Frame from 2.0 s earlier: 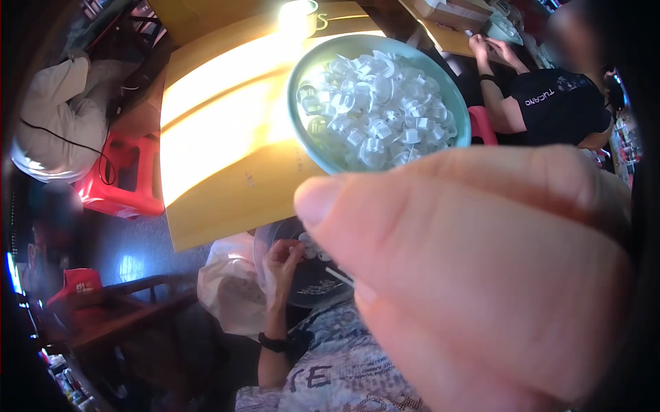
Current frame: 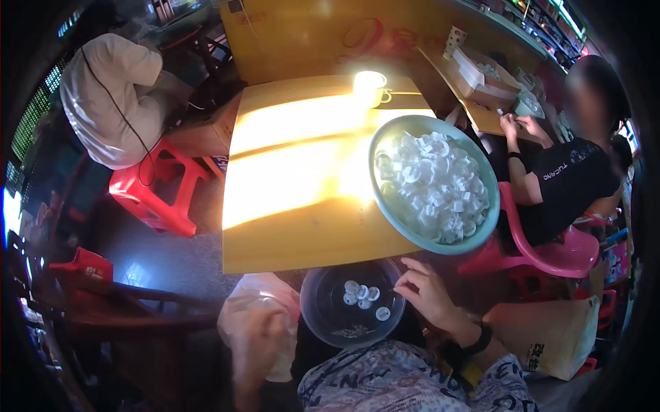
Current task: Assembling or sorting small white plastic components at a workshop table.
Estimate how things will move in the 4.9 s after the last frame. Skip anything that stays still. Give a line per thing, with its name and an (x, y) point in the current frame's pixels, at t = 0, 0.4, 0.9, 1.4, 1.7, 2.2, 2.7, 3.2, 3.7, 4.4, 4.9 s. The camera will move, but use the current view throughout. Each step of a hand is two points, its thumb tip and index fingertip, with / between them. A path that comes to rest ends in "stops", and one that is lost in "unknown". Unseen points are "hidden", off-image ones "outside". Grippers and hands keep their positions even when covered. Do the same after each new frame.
clear plastic bowl: (352, 302) (342, 306) (303, 311) (298, 241) (295, 222) (305, 208) stops
small round white plastic part: hidden hidden hidden hidden hidden (235, 236) (302, 229) (303, 231) (302, 232) (302, 236) (302, 238)
left hand: (283, 320)/(275, 315) (298, 324)/(289, 313) (250, 332)/(249, 339) (241, 250)/(240, 258) (239, 237)/(241, 246) (239, 233)/(238, 220) (309, 238)/(299, 216) (312, 240)/(302, 221) (311, 240)/(300, 222) (311, 245)/(299, 225) (312, 247)/(299, 227)
right hand: (398, 289)/(402, 284) (389, 310)/(390, 305) (367, 313)/(370, 308) (356, 250)/(358, 246) (356, 230)/(359, 224) (351, 239)/(354, 234) (321, 233)/(322, 229) (317, 234)/(319, 231) (316, 234)/(320, 234) (314, 234)/(319, 231) (314, 234)/(315, 231)

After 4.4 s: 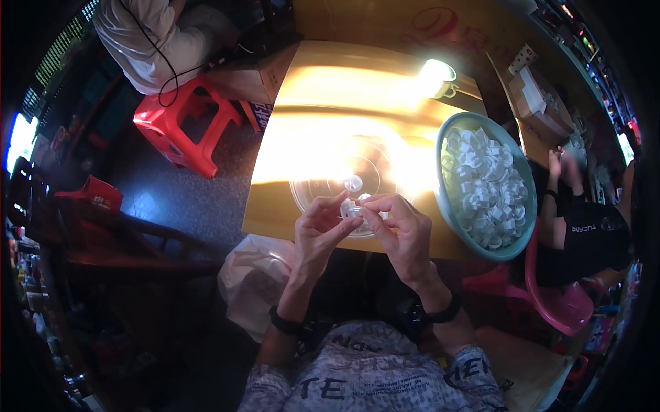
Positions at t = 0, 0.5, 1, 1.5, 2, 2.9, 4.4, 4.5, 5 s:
small round white plastic part: (351, 209) (350, 211) (347, 210) (348, 213) (342, 220) (336, 220) (340, 224) stops
left hand: (356, 221)/(348, 197) (356, 224)/(347, 198) (349, 220)/(343, 193) (349, 223)/(346, 195) (344, 222)/(344, 202) (338, 225)/(335, 203) (341, 233)/(336, 205) stops
right hand: (367, 211)/(371, 209) (367, 212)/(367, 208) (363, 214)/(364, 210) (364, 215)/(366, 213) (360, 222)/(357, 217) (350, 226)/(353, 220) (358, 223)/(358, 220) stops

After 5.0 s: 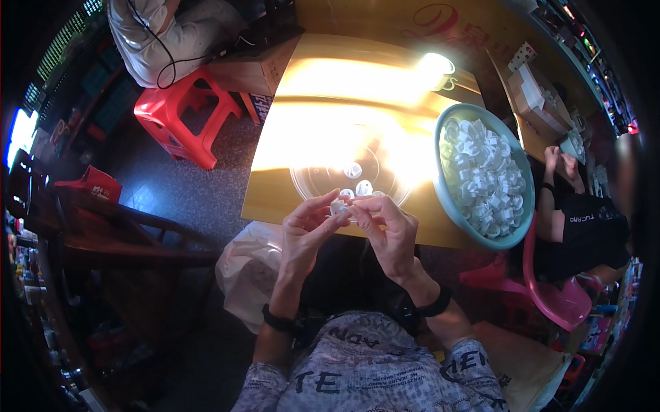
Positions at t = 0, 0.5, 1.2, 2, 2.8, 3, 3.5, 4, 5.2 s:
small round white plastic part: (340, 209) (341, 209) (350, 212) (371, 223) hidden hidden hidden hidden hidden
left hand: (340, 219)/(336, 190) (342, 221)/(335, 191) (352, 224)/(349, 199) (367, 252)/(344, 195) (353, 286)/(358, 268) (338, 288)/(342, 272) (347, 294)/(352, 282) (328, 271)/(332, 260) (270, 284)/(268, 282)
right hand: (356, 210)/(358, 206) (359, 214)/(354, 207) (366, 217)/(363, 213) (389, 224)/(379, 224) (507, 164)/(504, 163) (500, 176)/(498, 173) (374, 189)/(370, 181) (379, 175)/(381, 172) (380, 212)/(380, 205)

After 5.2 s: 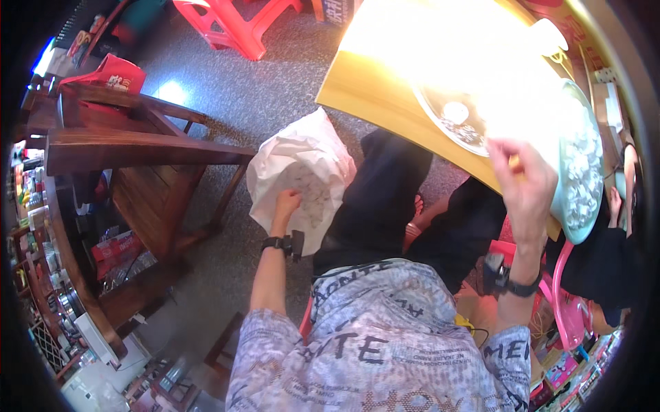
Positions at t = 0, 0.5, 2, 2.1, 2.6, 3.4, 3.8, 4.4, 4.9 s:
handful of white plastic parts: hidden hidden hidden hidden hidden (278, 179) (340, 38) (449, 68) (449, 74)
left hand: (302, 194)/(300, 191) (334, 185)/(326, 176) (337, 216)/(319, 210) (328, 212)/(311, 214) (321, 200)/(321, 205) (266, 180)/(272, 177) (363, 34)/(344, 30) (457, 41)/(440, 25) (411, 51)/(416, 32)
right hand: (494, 150)/(496, 142) (461, 206)/(461, 196) (324, 183)/(328, 181) (321, 187)/(327, 184) (318, 191)/(322, 192) (276, 187)/(279, 171) (373, 61)/(376, 40) (485, 59)/(469, 52) (478, 139)/(481, 140)

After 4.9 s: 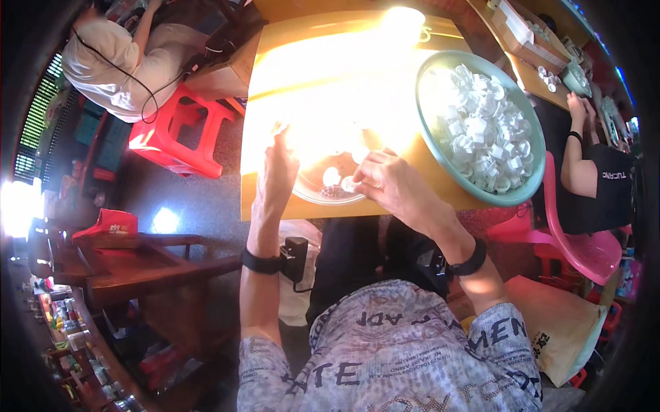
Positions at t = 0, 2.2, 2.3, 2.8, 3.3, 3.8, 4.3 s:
small round white plastic part: hidden (327, 195) (327, 195) (339, 167) (329, 171) (325, 181) (331, 186)
left hand: (292, 142)/(289, 124) (317, 205)/(316, 185) (318, 205)/(315, 187) (335, 182)/(326, 159) (335, 181)/(319, 165) (332, 189)/(321, 169) (338, 197)/(324, 175)
right hand: (362, 184)/(367, 182) (353, 167)/(346, 162) (355, 170)/(350, 158) (352, 161)/(347, 156) (346, 164)/(343, 162) (342, 173)/(340, 169) (348, 182)/(342, 176)

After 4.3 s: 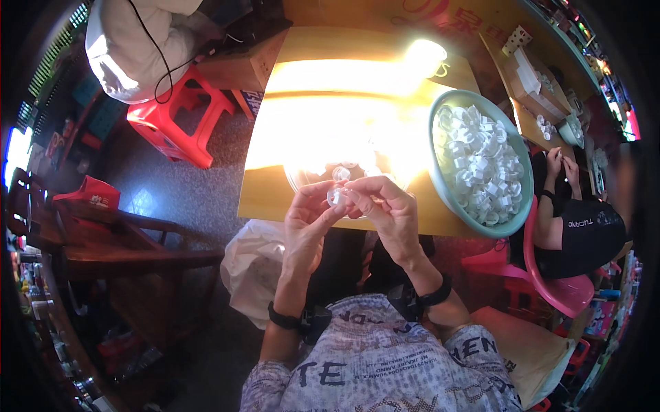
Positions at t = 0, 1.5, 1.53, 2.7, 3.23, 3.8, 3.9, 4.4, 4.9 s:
small round white plastic part: (337, 197) (337, 197) (337, 197) (341, 203) (345, 206) (353, 209) (346, 210) (491, 160) hidden
left hand: (342, 209)/(330, 185) (340, 208)/(329, 185) (340, 208)/(329, 185) (346, 213)/(334, 193) (347, 219)/(337, 199) (352, 224)/(348, 207) (346, 225)/(343, 207) (376, 195)/(379, 185) (392, 187)/(395, 181)
right hand: (356, 196)/(350, 189) (352, 203)/(352, 195) (352, 203)/(352, 195) (360, 203)/(358, 197) (360, 209)/(360, 203) (365, 213)/(364, 206) (361, 213)/(360, 208) (492, 174)/(502, 173) (469, 170)/(477, 169)

